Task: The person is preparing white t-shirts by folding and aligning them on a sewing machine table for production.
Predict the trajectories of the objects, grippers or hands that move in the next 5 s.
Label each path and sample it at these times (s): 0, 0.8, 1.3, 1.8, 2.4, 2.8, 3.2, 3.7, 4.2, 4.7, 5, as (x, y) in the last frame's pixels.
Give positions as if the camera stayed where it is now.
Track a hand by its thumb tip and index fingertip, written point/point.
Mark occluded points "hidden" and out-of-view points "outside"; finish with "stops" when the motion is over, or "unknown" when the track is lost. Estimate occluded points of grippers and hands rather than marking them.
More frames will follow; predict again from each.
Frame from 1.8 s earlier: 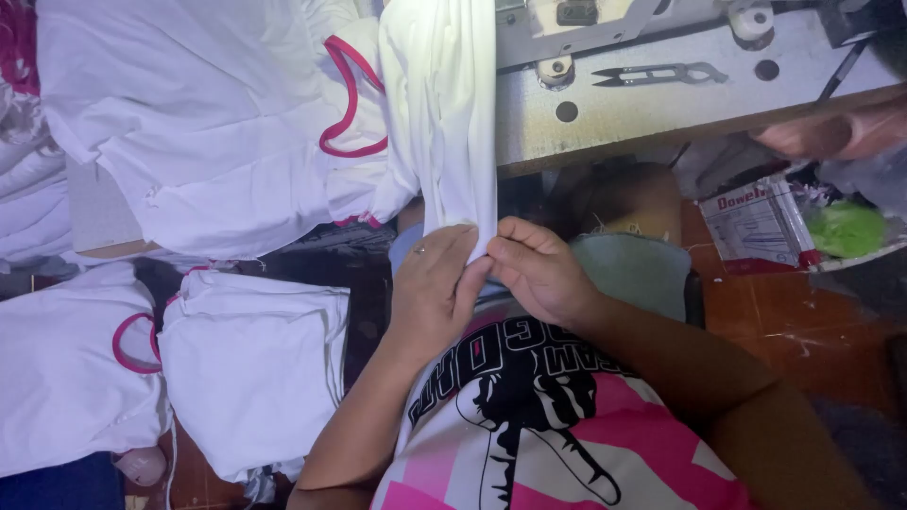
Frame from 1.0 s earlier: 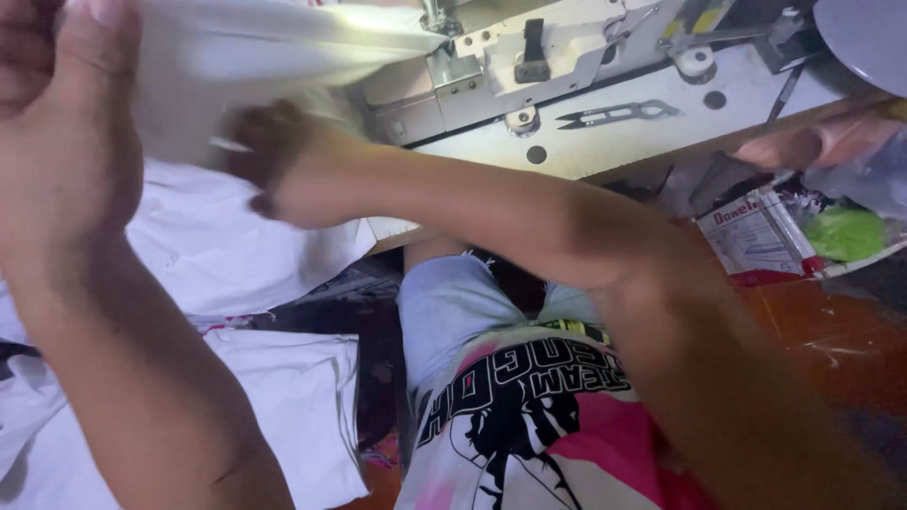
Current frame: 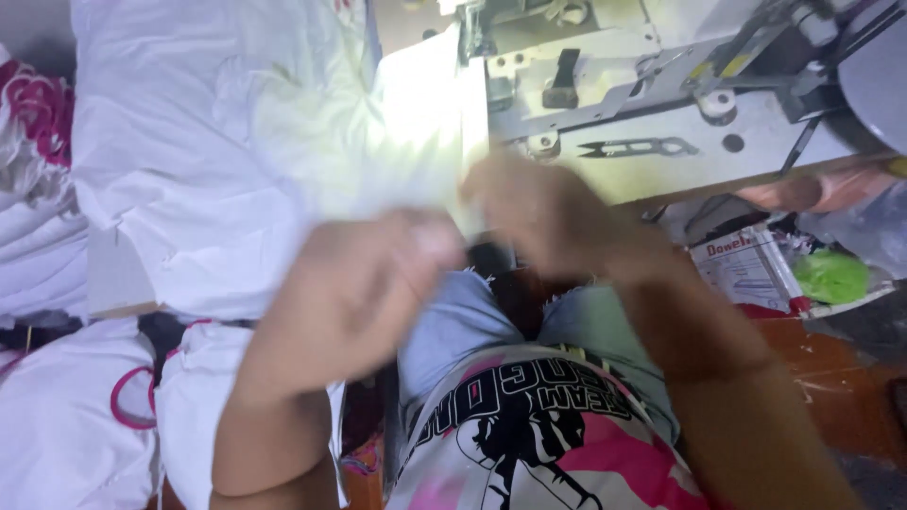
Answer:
white t-shirt with pink trim: (390, 135) (426, 132) (418, 101) (383, 79) (357, 77) (398, 75) (419, 84) (411, 81) (407, 115) (424, 159) (423, 166)
left hand: (431, 249)/(444, 257) (441, 52)/(426, 68) outside (414, 171)/(398, 187) (366, 113)/(380, 98) (442, 168)/(455, 164) (400, 35)/(394, 45) (350, 16)/(345, 39) (445, 253)/(420, 265) (477, 316)/(462, 318) (472, 318)/(457, 320)
right hand: (522, 214)/(501, 205) (496, 198)/(484, 199) (478, 112)/(466, 116) (465, 93)/(451, 102) (446, 90)/(438, 96) (460, 181)/(448, 183) (472, 122)/(469, 132) (482, 79)/(465, 75) (495, 109)/(490, 95) (472, 262)/(450, 245) (472, 270)/(462, 264)

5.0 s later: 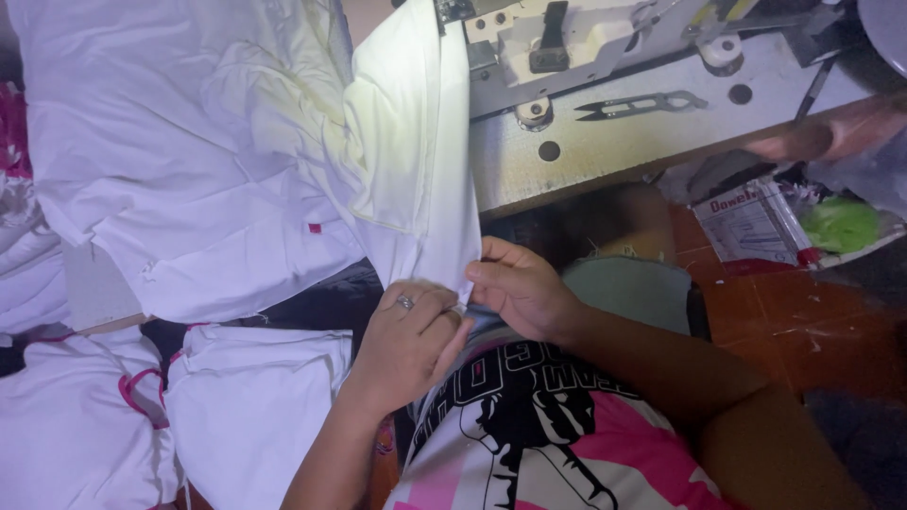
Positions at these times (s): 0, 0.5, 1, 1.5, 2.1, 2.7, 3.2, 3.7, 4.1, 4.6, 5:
white t-shirt with pink trim: (404, 156) (405, 161) (389, 149) (310, 111) (340, 94) (416, 109) (394, 65) (317, 53) (308, 71) (300, 116) (314, 132)
left hand: (472, 320)/(456, 322) (472, 287)/(456, 258) (395, 265)/(394, 266) (217, 21)/(217, 51) (369, 181)/(390, 187) (403, 48)/(382, 43) outside (150, 53)/(160, 56) (272, 177)/(264, 141) (162, 196)/(183, 169) (155, 175)/(175, 200)
right hand: (468, 265)/(457, 259) (471, 267)/(469, 281) (451, 270)/(444, 258) (370, 250)/(332, 247) (465, 72)/(432, 75) (486, 213)/(476, 217) (465, 102)/(452, 114) (455, 53)/(430, 53) (434, 60)/(424, 76) (437, 76)/(435, 79) (443, 71)/(454, 86)

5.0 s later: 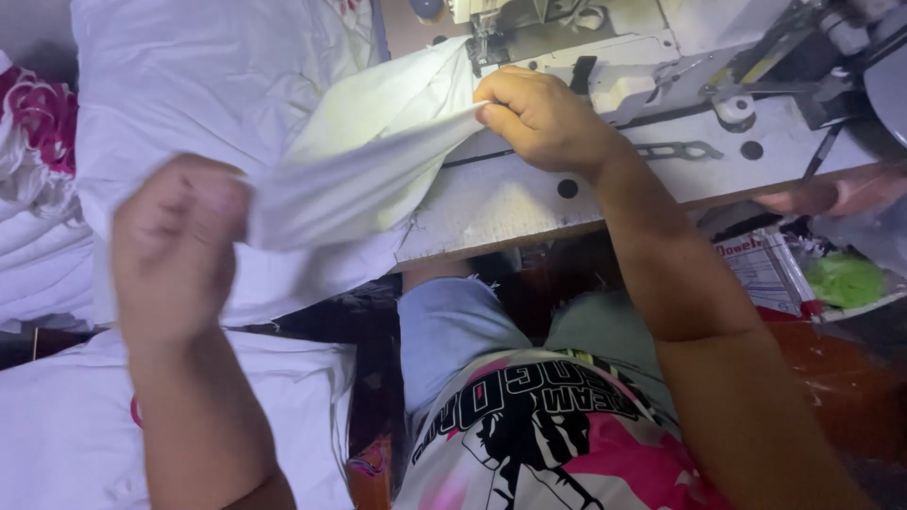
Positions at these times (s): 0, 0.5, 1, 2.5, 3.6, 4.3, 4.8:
white t-shirt with pink trim: (368, 156) (462, 196) (450, 141) (392, 83) (452, 136) (460, 93) (464, 95)
left hand: (231, 184)/(242, 207) (473, 136)/(468, 139) (438, 68)/(417, 60) (317, 184)/(304, 183) (451, 29)/outside outside (507, 78)/(458, 52)
right hand: (487, 109)/(494, 123) (505, 347)/(515, 356) (498, 270)/(506, 275) (487, 107)/(478, 115) (497, 209)/(494, 217) (498, 155)/(500, 169) outside

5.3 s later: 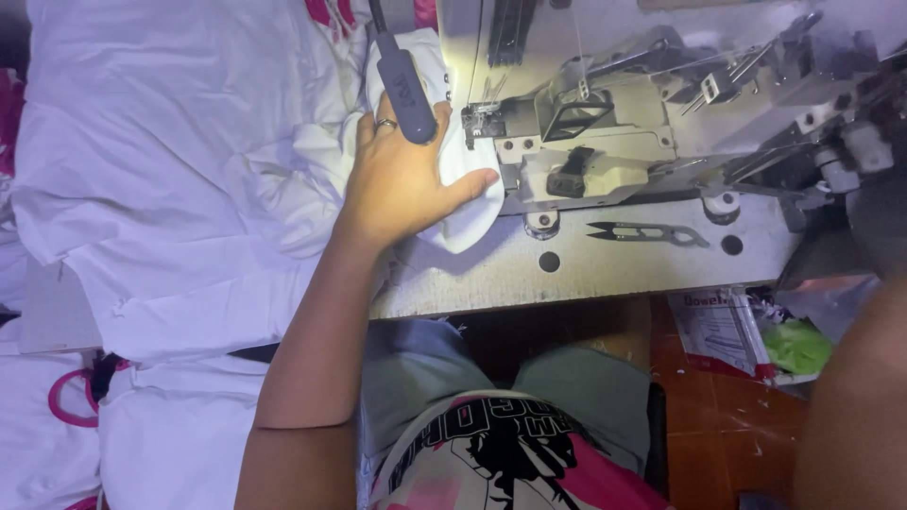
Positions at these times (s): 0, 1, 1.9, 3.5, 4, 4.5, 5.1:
white t-shirt with pink trim: (411, 163) (355, 199) (377, 195) (313, 497) outside outside (171, 475)
metal thread snips: (648, 232) (617, 232) (541, 238) (628, 237) stops
left hand: (494, 174)/(448, 114) (334, 137)/(313, 140) (440, 229)/(438, 221) (189, 495)/(185, 474) unknown
right hand: (870, 134)/(861, 127) (634, 258)/(631, 230) (544, 256)/(539, 223) (466, 292)/(457, 285) (271, 405)/(259, 401) (72, 479)/(60, 502) (324, 411)/(327, 410)

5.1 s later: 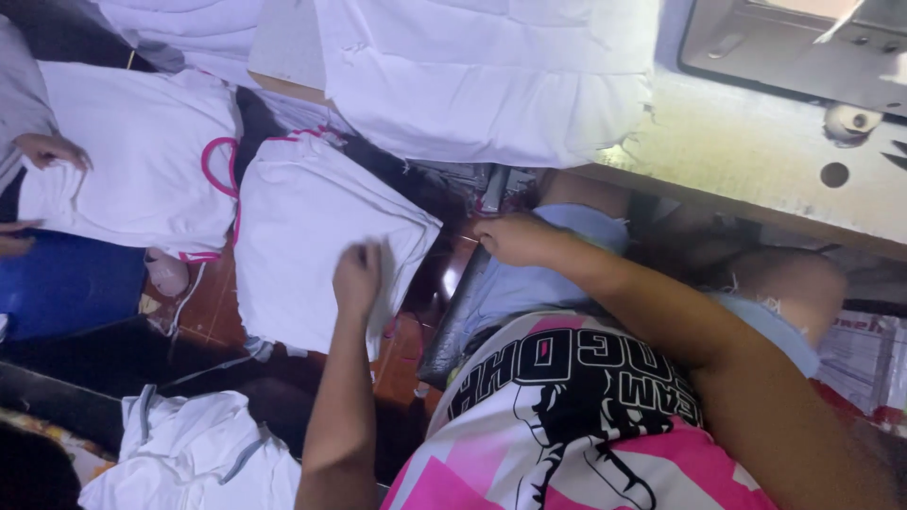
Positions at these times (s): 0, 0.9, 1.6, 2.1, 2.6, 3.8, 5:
white t-shirt with pink trim: (326, 241) (336, 237) (390, 233) stops
white t-shirt with pink trim: (482, 71) (482, 71) outside outside hidden outside outside
left hand: (373, 242)/(371, 254) (378, 211)/(372, 214) (478, 94)/(441, 42) (392, 144)/(407, 124) outside outside (882, 223)/(861, 216)
right hand: (481, 241)/(478, 244) (544, 204)/(524, 202) outside (846, 139)/(823, 121) (869, 360)/(853, 220) (882, 236)/(857, 234) (810, 233)/(800, 238)

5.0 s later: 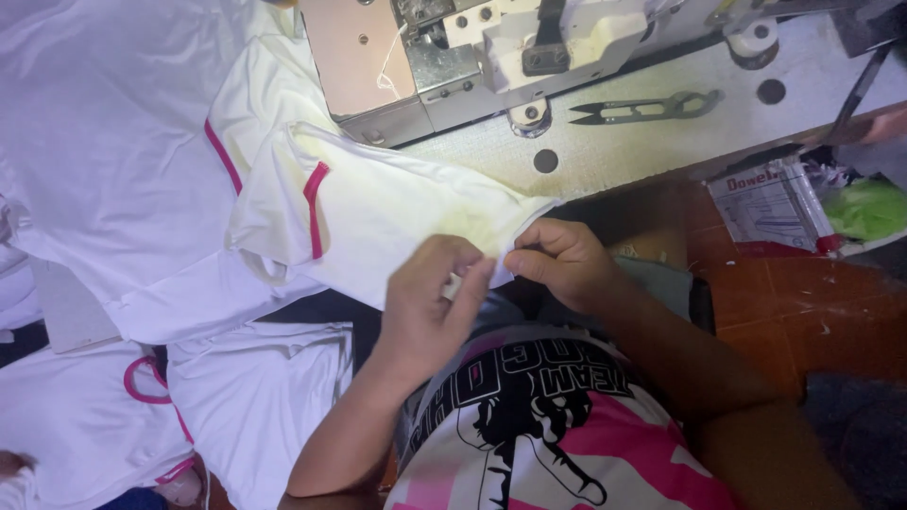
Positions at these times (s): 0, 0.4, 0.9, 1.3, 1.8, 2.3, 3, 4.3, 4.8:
white t-shirt with pink trim: (361, 205) (363, 208) (356, 211) (416, 205) (410, 230) (410, 237) (444, 254) (387, 252) (397, 148)
left hand: (497, 265)/(484, 265) (501, 263)/(495, 263) (480, 258)/(481, 261) (362, 325)/(367, 323) (418, 319)/(421, 335) (439, 331)/(448, 344) (454, 400)/(455, 413) (308, 279)/(324, 272) outside
right hand: (510, 256)/(510, 261) (510, 257)/(507, 262) (509, 261)/(506, 261) (600, 246)/(591, 249) (525, 296)/(521, 302) (516, 311)/(499, 318) (541, 376)/(526, 386) (458, 325)/(453, 329) (469, 123)/(477, 157)

